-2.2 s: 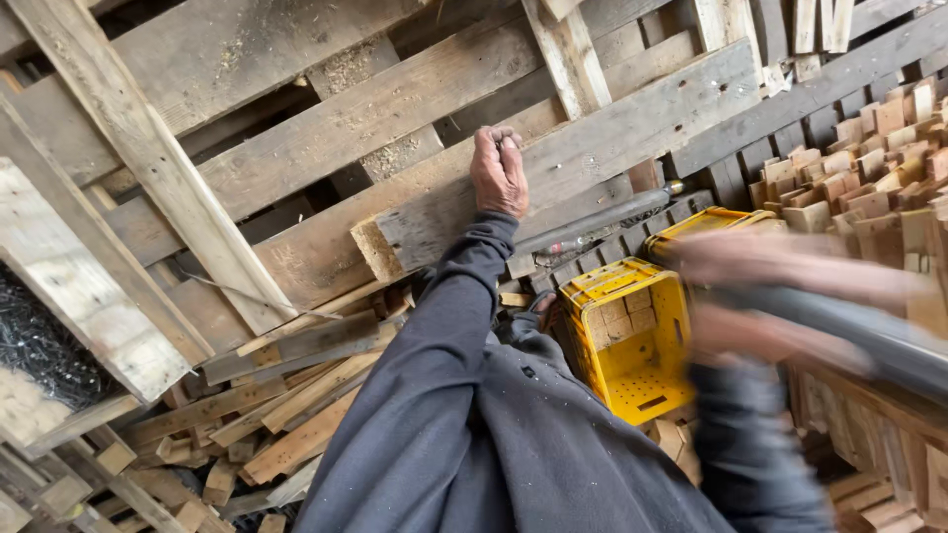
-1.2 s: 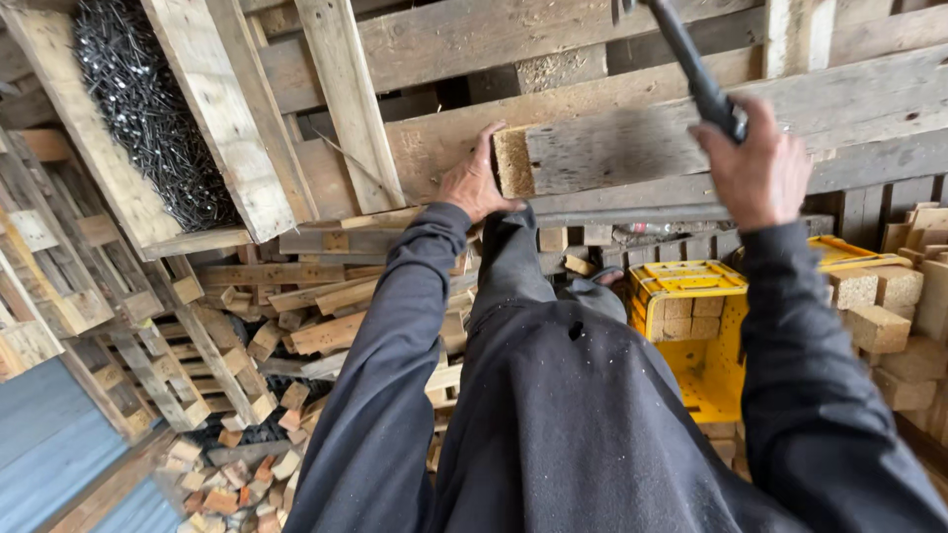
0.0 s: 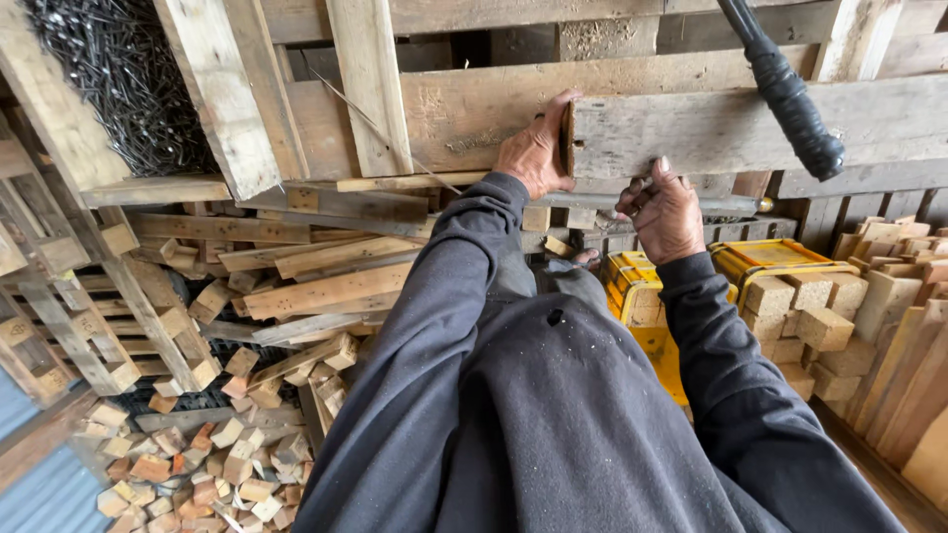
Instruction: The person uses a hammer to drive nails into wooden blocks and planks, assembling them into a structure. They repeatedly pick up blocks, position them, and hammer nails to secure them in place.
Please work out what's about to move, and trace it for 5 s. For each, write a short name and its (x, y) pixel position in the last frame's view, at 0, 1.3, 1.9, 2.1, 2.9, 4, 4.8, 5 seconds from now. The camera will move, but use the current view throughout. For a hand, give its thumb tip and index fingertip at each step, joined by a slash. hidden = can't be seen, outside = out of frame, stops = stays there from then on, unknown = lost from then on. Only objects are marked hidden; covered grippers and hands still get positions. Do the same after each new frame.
claw hammer with black taped handle: (760, 52) (760, 52) (760, 52) (760, 52) (760, 52) (760, 52) (756, 46) (751, 27)
weathered grey plank: (778, 127) (780, 112) (777, 115) (777, 114) (768, 114) (759, 138) (817, 121) (817, 121)
tan wooden pallet block: (567, 141) hidden hidden hidden (567, 127) (594, 104) (564, 129) (564, 129)
small bunch of nails: (637, 194) hidden hidden hidden hidden hidden (533, 214) (543, 194)
left hand: (576, 189)/(576, 88) (558, 167)/(560, 67) (557, 162)/(555, 69) (556, 157)/(555, 69) (512, 171)/(518, 158) (567, 198)/(568, 99) (527, 200)/(539, 195) (541, 201)/(552, 202)
right hand: (666, 162)/(650, 175) (578, 168)/(600, 128) (578, 168)/(593, 123) (579, 167)/(593, 125) (597, 167)/(609, 134) (596, 170)/(613, 107) (757, 125)/(800, 75) (747, 102)/(787, 63)

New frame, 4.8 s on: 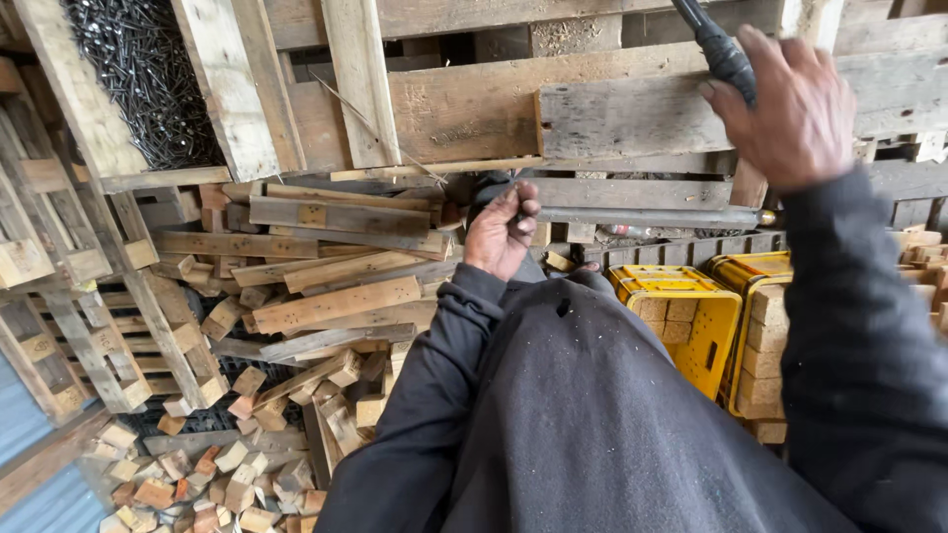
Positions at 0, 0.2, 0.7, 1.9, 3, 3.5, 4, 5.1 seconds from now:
claw hammer with black taped handle: (711, 37) (712, 28) (709, 128) (673, 181) (929, 65) (692, 146) (661, 166) (643, 201)
small bunch of nails: (515, 204) (522, 182) (556, 171) (583, 108) hidden hidden (523, 133) (534, 115)
left hand: (509, 191)/(520, 186) (521, 190)/(531, 190) (559, 153)/(566, 162) (604, 101)/(603, 95) (518, 51)/(522, 56) (518, 52)/(502, 60) (507, 112)/(510, 113) (546, 123)/(548, 114)
right hand: (714, 103)/(748, 53) (711, 91)/(745, 54) (676, 194)/(683, 200) (666, 234)/(657, 245) (816, 188)/(798, 195) (689, 220)/(689, 237) (662, 228)/(665, 245) (635, 261)/(637, 266)

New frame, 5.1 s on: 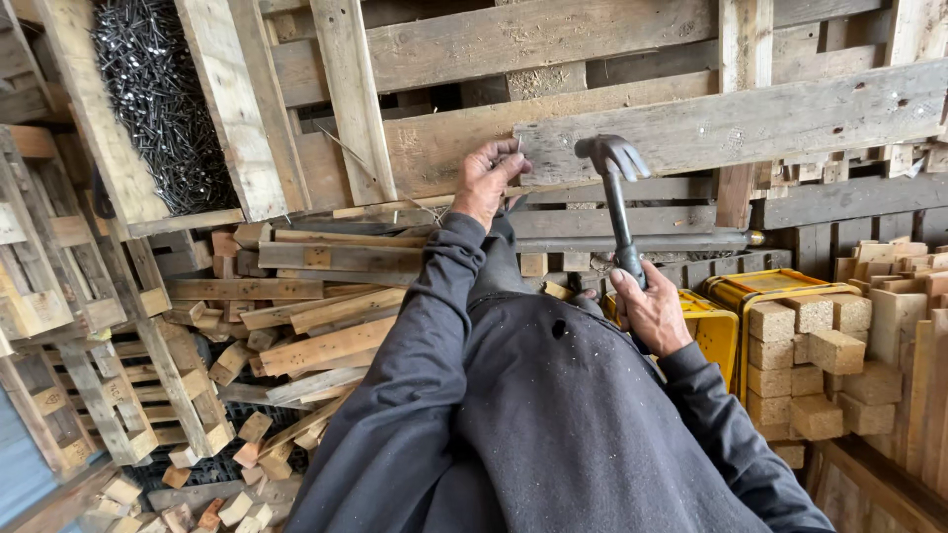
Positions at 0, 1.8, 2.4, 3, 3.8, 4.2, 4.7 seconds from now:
claw hammer with black taped handle: (619, 222) (612, 227) (618, 230) (586, 128) (525, 42) hidden hidden
weathered grey plank: (733, 127) (733, 127) (733, 127) (733, 127) (733, 127) (694, 167) (652, 461)
left hand: (522, 157)/(524, 149) (541, 198)/(527, 114) (539, 196)/(524, 118) (511, 168)/(508, 128) (587, 127)/(576, 135) (599, 163)/(591, 159) (627, 360)/(618, 343)
right hand: (615, 276)/(619, 282) (635, 266)/(648, 270) (635, 272)/(645, 284) (583, 197)/(601, 199) (568, 272)/(569, 269) (578, 320)/(571, 313) (603, 396)/(584, 374)

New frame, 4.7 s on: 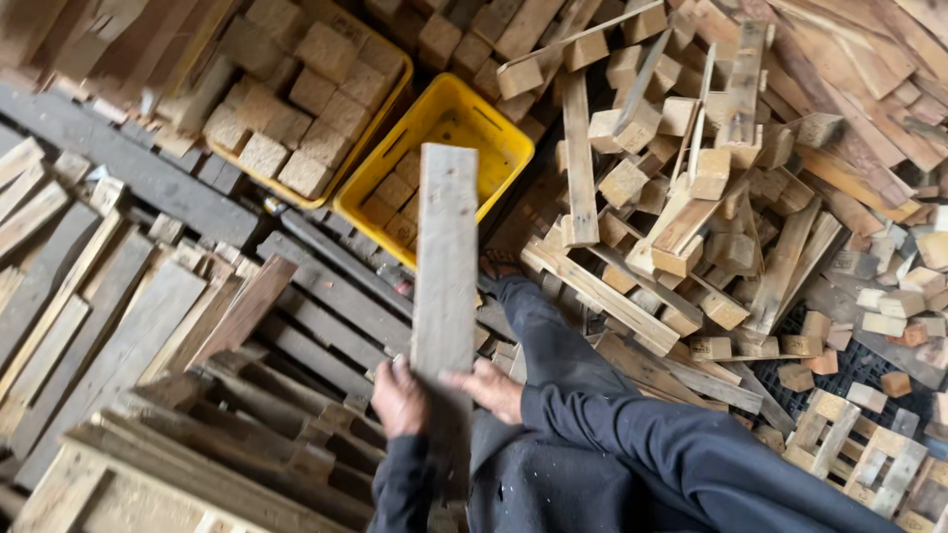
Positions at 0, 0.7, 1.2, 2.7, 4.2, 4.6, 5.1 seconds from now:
weathered grey plank: (446, 303) (592, 217) (752, 53) hidden hidden hidden hidden
left hand: (400, 360)/(397, 363) (503, 262)/(503, 271) (464, 296)/(465, 295) outside outside outside (314, 514)/outside
right hand: (443, 371)/(446, 372) (575, 245)/(562, 252) (728, 82)/(725, 118) outside outside (211, 522)/(193, 503) (234, 500)/(210, 502)

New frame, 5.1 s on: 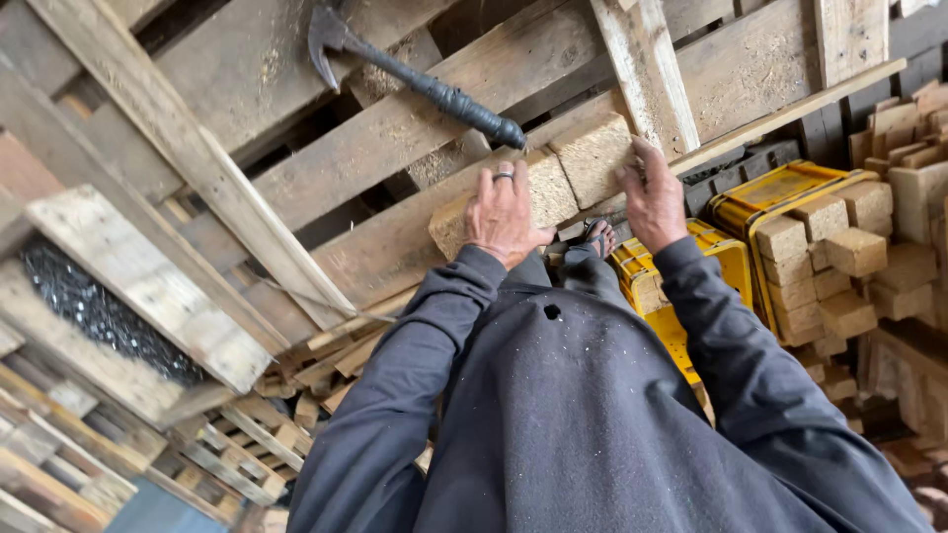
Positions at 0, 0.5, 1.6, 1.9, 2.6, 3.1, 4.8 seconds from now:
chipboard block: (453, 228) (453, 228) (453, 228) (453, 228) (469, 221) (472, 221) (473, 242)
chipboard block: (544, 190) (565, 189) (622, 163) (615, 162) (605, 161) (653, 140) (675, 161)
chipboard block: (597, 158) (610, 167) (786, 79) (787, 79) (800, 61) (800, 61) outside
left hand: (554, 232)/(518, 163) (571, 242)/(543, 147) (627, 212)/(599, 118) (601, 228)/(523, 153) (496, 253)/(444, 199) (493, 260)/(442, 202) (636, 125)/(634, 111)
right hand: (623, 172)/(635, 139) (627, 202)/(615, 132) (807, 86)/(779, 36) (840, 79)/(784, 34) (622, 206)/(586, 133) (697, 127)/(659, 90) (859, 37)/outside

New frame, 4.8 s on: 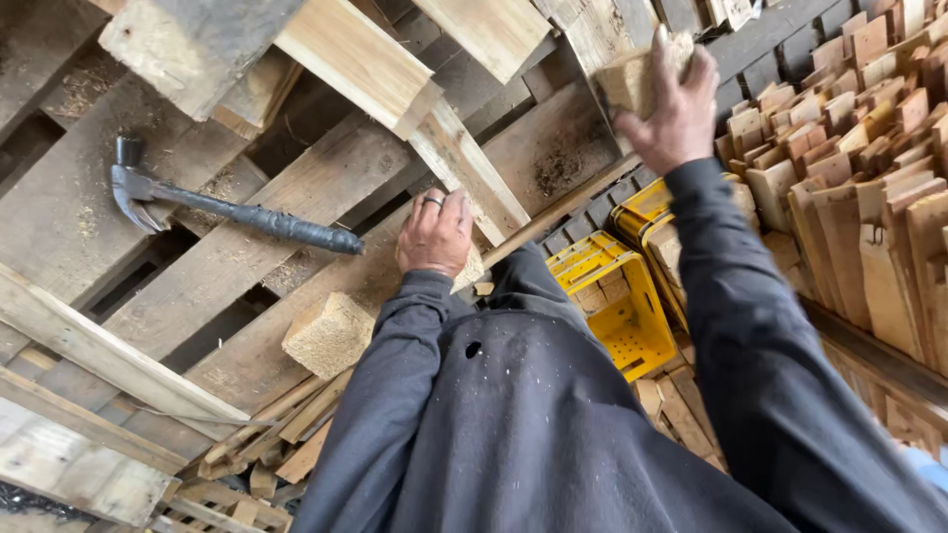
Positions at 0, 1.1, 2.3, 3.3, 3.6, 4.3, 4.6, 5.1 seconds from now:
chipboard block: (462, 264) (465, 238) stops
chipboard block: (640, 81) (656, 38) (689, 31) (645, 93) (667, 6) (703, 47) (682, 41) (708, 60)
left hand: (463, 202)/(458, 190) (458, 202)/(452, 191) (452, 209)/(446, 200) (622, 132)/(622, 97) (634, 24)/outside (654, 67)/(646, 50) (673, 6)/outside (579, 129)/(585, 122)
right hand: (629, 107)/(678, 15) (655, 32)/outside (674, 38)/(685, 1) (617, 123)/(662, 67) (638, 17)/outside (661, 78)/(700, 4) (670, 26)/outside (735, 46)/(706, 14)

